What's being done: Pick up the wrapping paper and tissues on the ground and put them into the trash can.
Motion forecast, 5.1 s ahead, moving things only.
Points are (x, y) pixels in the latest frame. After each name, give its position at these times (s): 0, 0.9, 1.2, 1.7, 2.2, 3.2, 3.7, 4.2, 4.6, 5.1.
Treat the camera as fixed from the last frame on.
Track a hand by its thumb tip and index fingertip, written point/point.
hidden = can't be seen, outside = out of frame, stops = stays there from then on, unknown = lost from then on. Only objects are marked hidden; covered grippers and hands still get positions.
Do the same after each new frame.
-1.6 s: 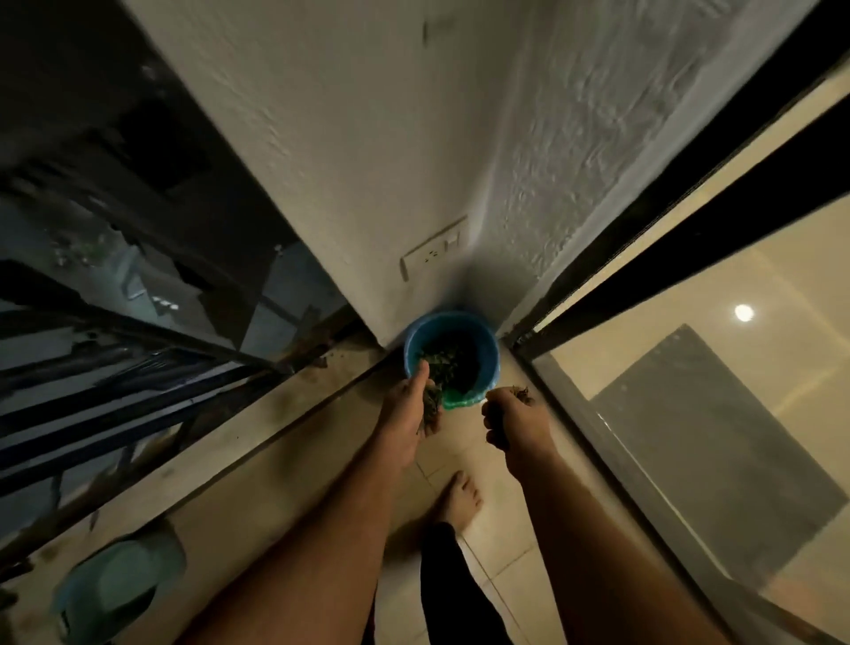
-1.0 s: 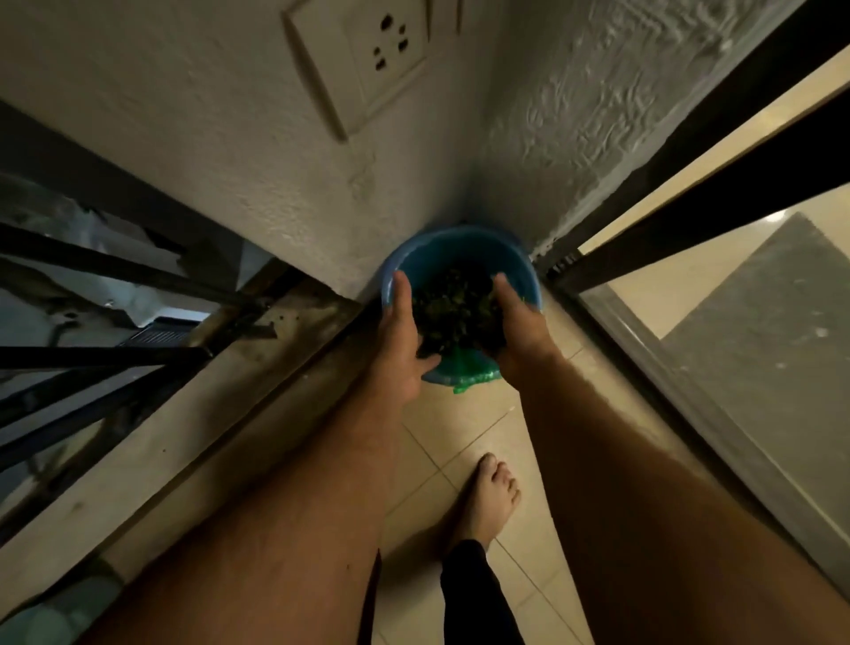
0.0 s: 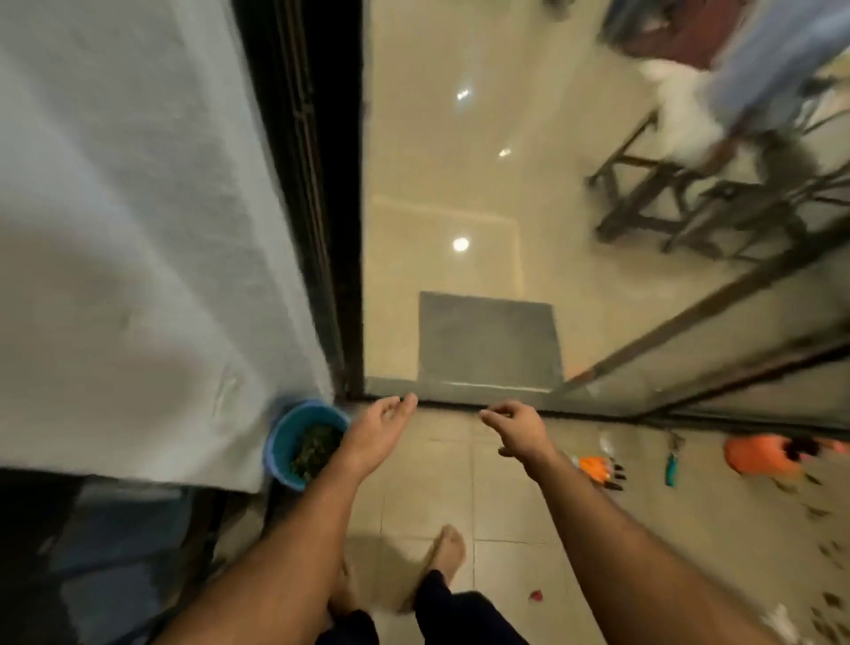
left hand: (423, 394)/(408, 410) outside outside outside outside outside outside (847, 620)/(840, 614) (819, 613)/(813, 609) (824, 633)/(821, 625)
right hand: (482, 417)/(486, 420) outside outside outside outside outside outside outside outside outside

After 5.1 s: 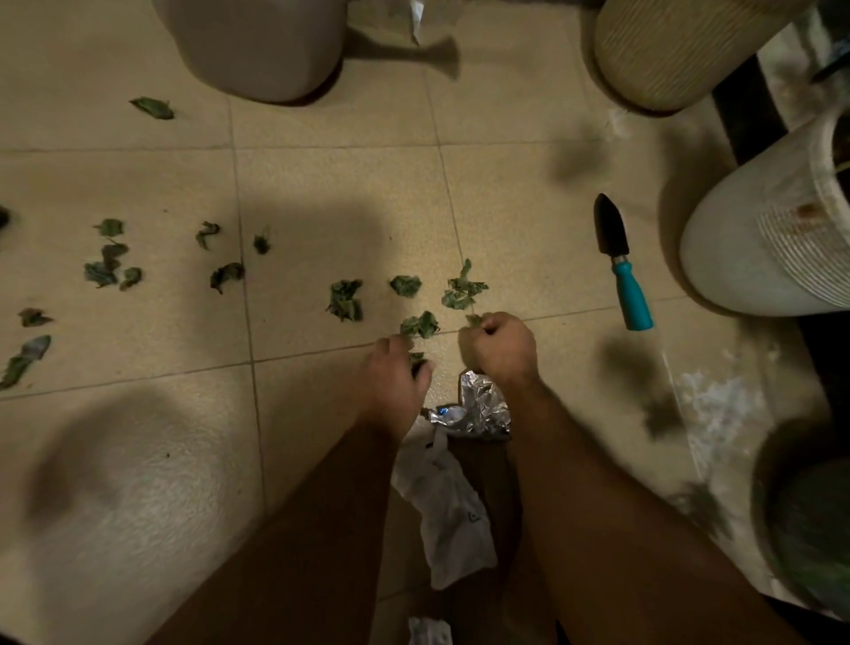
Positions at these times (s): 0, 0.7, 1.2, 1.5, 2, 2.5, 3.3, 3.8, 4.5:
bunch of green leaves: (396, 317) (383, 308) (404, 327) (403, 324) (386, 307) (423, 325) (428, 312) (401, 277) (411, 285)
bunch of green leaves: (475, 322) (494, 306) (476, 281) (495, 288) (491, 294) (467, 287) (493, 305) (499, 282) (502, 297)
left hand: (425, 362)/(407, 347) (404, 304)/(402, 310) (428, 335)/(401, 308) (410, 323)/(406, 323) (406, 308)/(399, 310) (442, 327)/(410, 319) (427, 303)/(431, 290) (426, 274)/(423, 272) (426, 298)/(404, 269)
right hand: (474, 328)/(475, 336) (492, 285)/(488, 294) (462, 281)/(471, 296) (488, 278)/(483, 280) (476, 277)/(483, 280) (450, 286)/(464, 290) (459, 306)/(476, 323) (474, 287)/(474, 291) (488, 281)/(491, 280)

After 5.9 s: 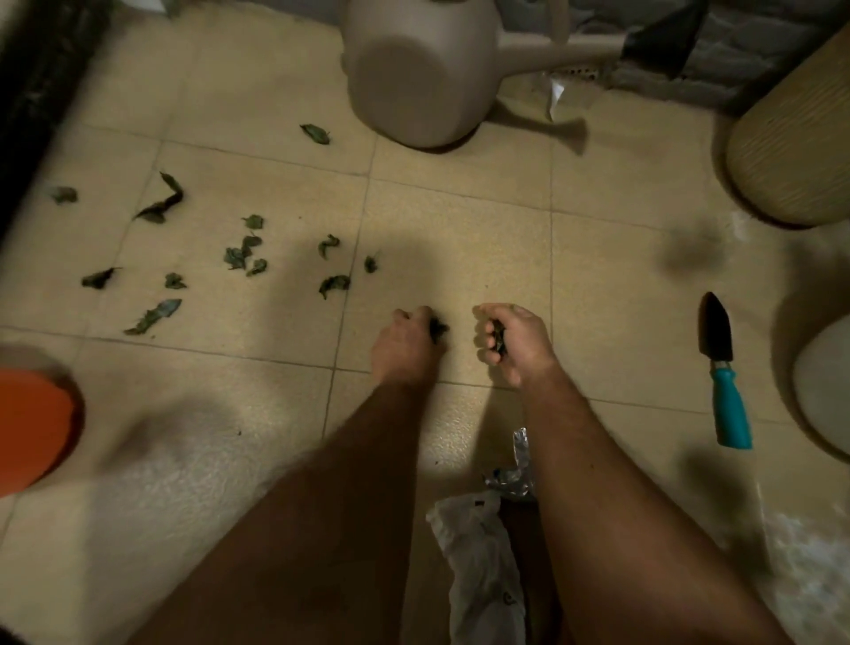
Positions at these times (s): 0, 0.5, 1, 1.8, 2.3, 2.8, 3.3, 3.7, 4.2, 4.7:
bunch of green leaves: (434, 328) (338, 306) (291, 329) (326, 280) (152, 295) (149, 308) (165, 285) (166, 277) (147, 294) (145, 235)
bunch of green leaves: (498, 336) (464, 328) (401, 254) (363, 232) (328, 234) (292, 239) (265, 266) (291, 225) (276, 226) (295, 247)
left hand: (445, 336)/(427, 309) (329, 296)/(332, 300) (277, 276)/(295, 299) (332, 280)/(325, 276) (162, 282)/(149, 276) (162, 304)/(153, 306) (182, 275)/(155, 272) (177, 275)/(168, 282) (175, 282)/(176, 281) (180, 223)/(186, 216)
right hand: (483, 316)/(478, 312) (442, 309)/(436, 311) (372, 251)/(390, 268) (358, 200)/(346, 217) (312, 244)/(321, 242) (276, 252)/(277, 252) (245, 271)/(258, 259) (271, 227)/(270, 223) (274, 230)/(274, 223) (274, 228)/(265, 235)

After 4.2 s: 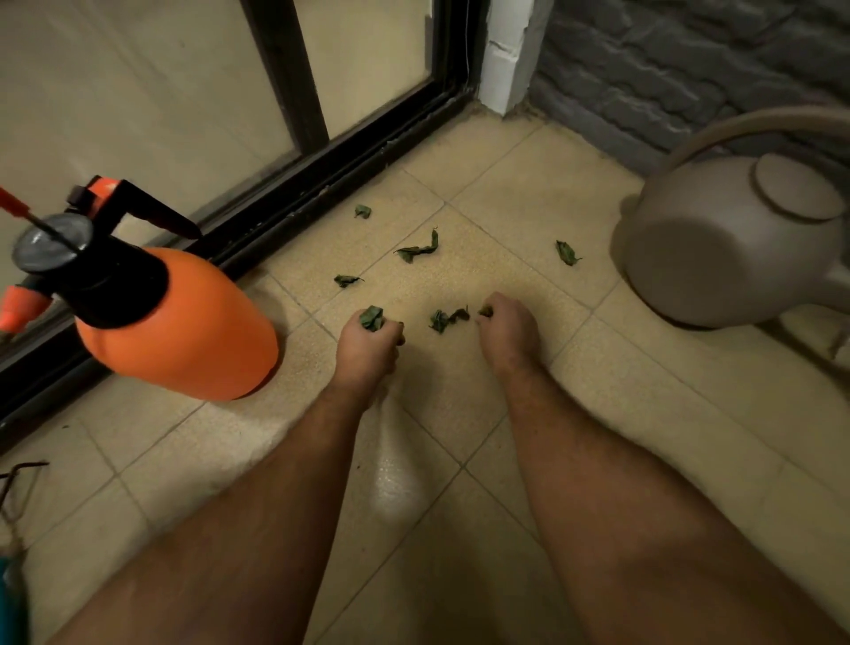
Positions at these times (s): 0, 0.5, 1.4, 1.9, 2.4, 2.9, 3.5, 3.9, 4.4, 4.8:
bunch of green leaves: (373, 319) (418, 300) (339, 273) (331, 271) (371, 204) (337, 262) (379, 329) (359, 347) (432, 263) (533, 73)
bunch of green leaves: (487, 311) (503, 350) (506, 249) (416, 247) (504, 268) (466, 307) (454, 303) (440, 307) (549, 265) (808, 82)
left hand: (397, 321)/(396, 320) (445, 302)/(452, 299) (361, 269)/(331, 259) (347, 265)/(339, 271) (372, 209)/(365, 192) (355, 265)/(349, 262) (396, 332)/(387, 329) (387, 346)/(389, 344) (456, 268)/(460, 262) (613, 82)/(632, 37)
right hand: (485, 314)/(487, 307) (497, 327)/(486, 327) (494, 250)/(496, 254) (396, 248)/(420, 234) (484, 269)/(489, 264) (455, 324)/(449, 302) (430, 309)/(455, 303) (432, 314)/(443, 312) (538, 246)/(550, 243) (739, 71)/(820, 1)

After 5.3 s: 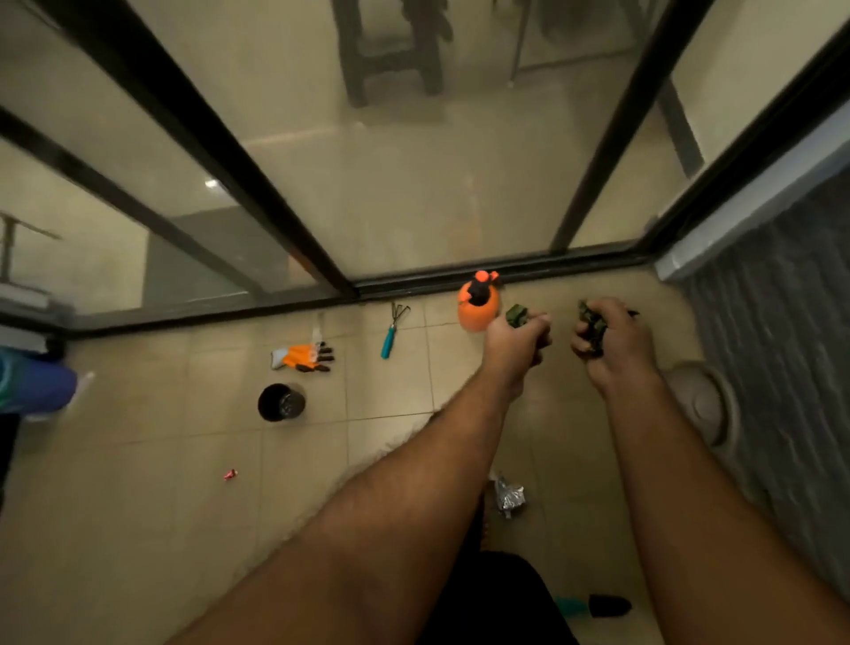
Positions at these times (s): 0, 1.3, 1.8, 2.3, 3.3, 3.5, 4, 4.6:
bunch of green leaves: (518, 317) outside outside outside outside outside outside hidden
bunch of green leaves: (592, 328) outside outside outside outside outside outside hidden
left hand: (548, 324)/(545, 319) outside outside outside outside outside outside outside
right hand: (588, 305)/(596, 307) outside outside outside outside outside outside outside

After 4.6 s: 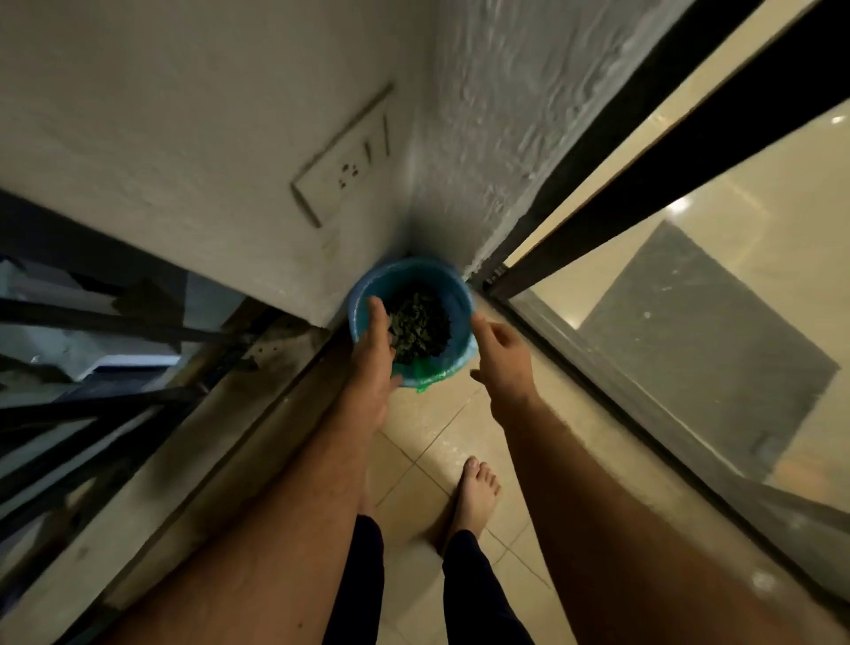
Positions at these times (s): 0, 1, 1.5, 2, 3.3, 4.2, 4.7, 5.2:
clear plastic wrapper: (760, 611) (760, 611) (760, 611) (760, 611) (760, 611) outside outside hidden

